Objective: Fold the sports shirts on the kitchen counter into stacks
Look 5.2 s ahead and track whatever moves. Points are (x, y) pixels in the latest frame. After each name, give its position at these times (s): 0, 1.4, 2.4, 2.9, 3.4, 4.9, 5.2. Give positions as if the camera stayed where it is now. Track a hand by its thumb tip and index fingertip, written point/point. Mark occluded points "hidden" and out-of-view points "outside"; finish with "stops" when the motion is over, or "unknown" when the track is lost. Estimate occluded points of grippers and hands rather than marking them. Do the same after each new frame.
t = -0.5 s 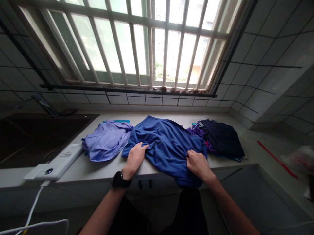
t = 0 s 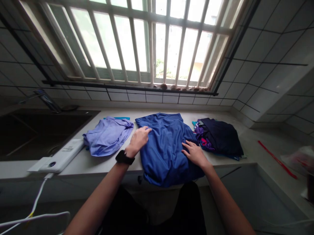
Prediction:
royal blue sports shirt: (167, 148) (162, 148) (159, 143) (161, 134) (158, 135) (164, 136) (159, 136)
left hand: (149, 135)/(153, 130) (138, 172)/(144, 163) (132, 156)/(138, 148) (147, 130)/(149, 123) (153, 138)/(146, 136) (159, 135)/(160, 129) (151, 138)/(142, 132)
right hand: (183, 149)/(181, 143) (196, 154)/(189, 145) (190, 153)/(184, 152) (178, 132)/(175, 127) (178, 135)/(172, 129) (178, 134)/(179, 129) (170, 134)/(177, 134)

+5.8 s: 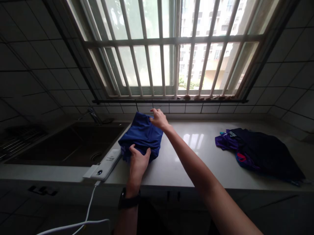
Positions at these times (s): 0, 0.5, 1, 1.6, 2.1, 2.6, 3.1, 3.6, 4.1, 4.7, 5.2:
royal blue sports shirt: (142, 136) (148, 138) (151, 142) (153, 169) stops
navy shirt with patterned shoulders: (266, 153) (266, 153) (266, 153) (266, 153) (266, 153) (252, 139) (206, 142) (199, 153) (200, 152) (195, 157) (201, 156)
left hand: (146, 147)/(135, 143) (136, 139)/(138, 136) unknown
right hand: (150, 120)/(150, 112) (138, 143)/(137, 138) (142, 149)/(138, 144) (215, 162)/(210, 158) (241, 151)/(242, 146) (255, 111)/(249, 113) (218, 123)/(215, 128) (197, 154)/(193, 150) (219, 134)/(215, 131) (199, 151)/(196, 148) (209, 118)/(200, 121)

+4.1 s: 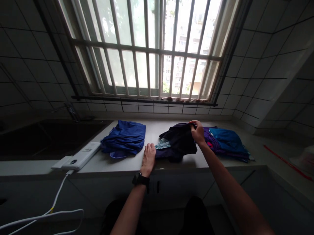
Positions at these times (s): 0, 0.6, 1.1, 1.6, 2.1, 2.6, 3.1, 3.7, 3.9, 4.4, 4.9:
navy shirt with patterned shoulders: (177, 142) (172, 147) (177, 143) (175, 148) (179, 145) (175, 147) (160, 152) (175, 152) (177, 157) (169, 163) (160, 162)
left hand: (150, 150)/(154, 148) (158, 147)/(156, 148) (162, 153)/(163, 146) (156, 152)/(156, 148) (164, 159)/(168, 156) (164, 141)/(160, 132) (150, 108)/(147, 115) (165, 157)/(164, 152) (159, 169)/(165, 156) (156, 134)/(152, 131) (163, 134)/(153, 133)
right hand: (191, 125)/(188, 123) (176, 141)/(174, 139) (182, 110)/(176, 114) unknown

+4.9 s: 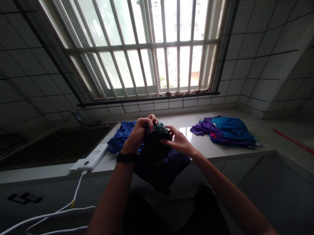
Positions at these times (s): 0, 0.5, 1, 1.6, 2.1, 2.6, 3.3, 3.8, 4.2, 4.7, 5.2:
navy shirt with patterned shoulders: (159, 157) (176, 154) (161, 157) (158, 160) (156, 153) (173, 162) (186, 159) (176, 153) (165, 152) (163, 156) (168, 156)
left hand: (159, 130)/(149, 130) (171, 150)/(171, 143) (152, 128)/(151, 130) (160, 125)/(157, 129) (124, 122)/(125, 124) (173, 150)/(172, 137) (165, 145)/(161, 142) (151, 138)/(150, 137) (157, 118)/(152, 110) (152, 135)/(151, 130) unknown
right hand: (161, 141)/(161, 131) (172, 121)/(174, 121) (178, 133)/(172, 124) (170, 150)/(163, 133) (175, 147)/(173, 146) (165, 123)/(165, 124) (187, 128)/(184, 124) (188, 121)/(186, 120) (184, 113)/(187, 108) (175, 137)/(177, 134) (180, 134)/(179, 130)

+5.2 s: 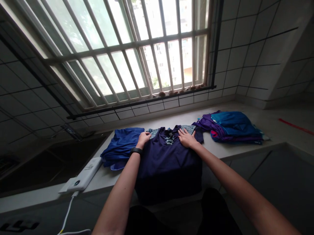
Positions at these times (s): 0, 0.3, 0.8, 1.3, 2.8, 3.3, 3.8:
right hand: (178, 136)/(177, 131) (179, 136)/(177, 130) (179, 136)/(179, 129) (180, 136)/(179, 129) (186, 131)/(186, 128) (198, 135)/(200, 134) (195, 127)/(198, 121)

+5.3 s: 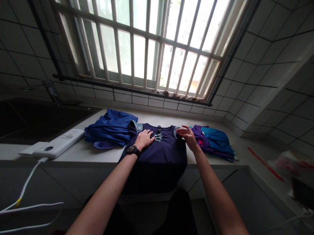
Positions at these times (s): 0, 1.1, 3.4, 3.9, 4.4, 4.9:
left hand: (154, 137)/(153, 133) (154, 137)/(153, 133) (133, 126)/(129, 125) (132, 127)/(131, 127) (150, 141)/(146, 138) (133, 129)/(134, 129)
right hand: (183, 136)/(182, 127) (178, 134)/(173, 133) (167, 140)/(167, 135) stops

